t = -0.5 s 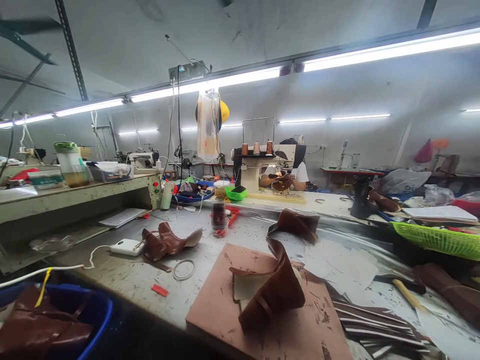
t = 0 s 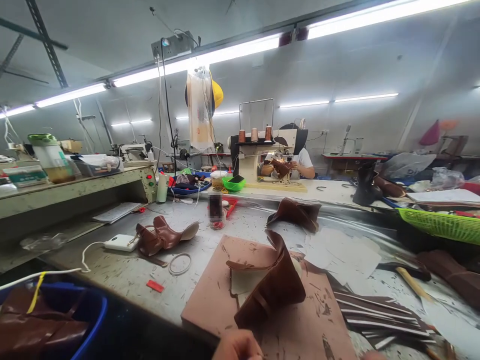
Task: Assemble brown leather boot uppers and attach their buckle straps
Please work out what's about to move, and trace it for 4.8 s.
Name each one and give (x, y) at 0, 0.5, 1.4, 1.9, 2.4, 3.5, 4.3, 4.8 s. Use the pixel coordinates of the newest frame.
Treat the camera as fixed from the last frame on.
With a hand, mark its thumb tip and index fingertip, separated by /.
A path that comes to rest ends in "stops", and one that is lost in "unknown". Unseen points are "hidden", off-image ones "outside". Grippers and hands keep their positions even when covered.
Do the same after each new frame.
brown leather boot upper: (273, 282) (273, 282) (273, 282) (273, 282) (273, 282) (273, 282) (273, 291) (276, 297)
brown leather strip: hidden (217, 289) (218, 295) (235, 308) (202, 290) (234, 334) (241, 334) (249, 346)
left hand: outside (193, 294)/(190, 289) (193, 307)/(190, 300) (205, 324)/(204, 317) (170, 323)/(166, 312) (223, 329)/(235, 322) (236, 346)/(239, 330) outside

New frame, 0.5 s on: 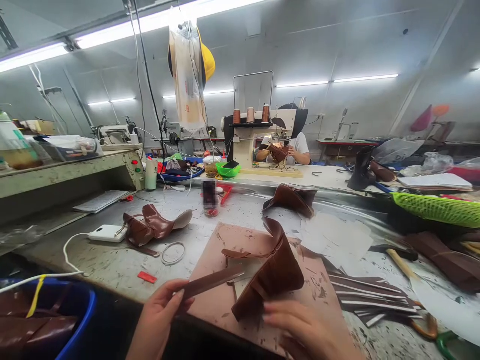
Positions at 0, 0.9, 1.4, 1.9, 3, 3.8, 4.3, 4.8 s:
brown leather boot upper: (273, 272) (273, 272) (273, 272) (273, 272) (273, 272) (276, 289) (279, 295) (278, 298)
brown leather strip: (212, 281) (214, 288) (232, 303) (196, 286) (231, 329) (239, 328) (247, 338) (263, 331)
left hand: (186, 289)/(183, 283) (185, 304)/(183, 295) (200, 322)/(199, 314) (160, 325)/(154, 315) (219, 325)/(232, 315) (234, 342)/(236, 322) outside outside

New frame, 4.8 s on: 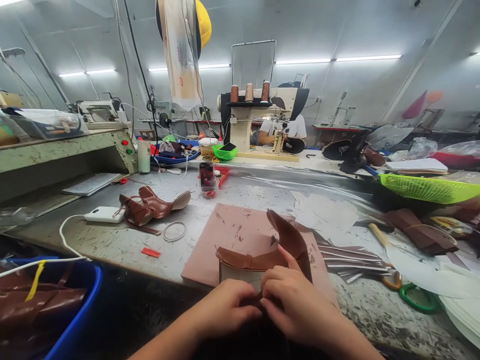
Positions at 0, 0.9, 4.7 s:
brown leather boot upper: (277, 259) (281, 269) (324, 238)
brown leather strip: (261, 289) (284, 280) hidden
left hand: (258, 317)/(249, 314) (268, 304)/(264, 309) (346, 281)/(333, 254)
right hand: (268, 298)/(270, 310) (311, 267)/(316, 260) outside

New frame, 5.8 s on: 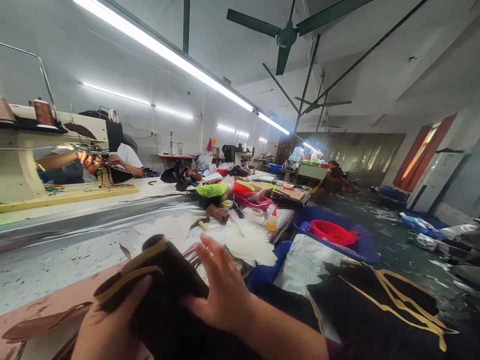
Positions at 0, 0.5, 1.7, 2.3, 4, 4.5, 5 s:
brown leather boot upper: (56, 325) (56, 325) (56, 325) (56, 325) (91, 323) outside hidden
brown leather strip: hidden outside outside outside (88, 341) hidden hidden
black leather boot upper: (165, 305) (177, 349) outside outside (179, 313) (102, 347) outside
right hand: (185, 294)/(186, 258) (224, 326)/(227, 322) outside/(172, 311) (189, 335)/(180, 312) (162, 293)/(150, 302) outside (63, 352)/outside

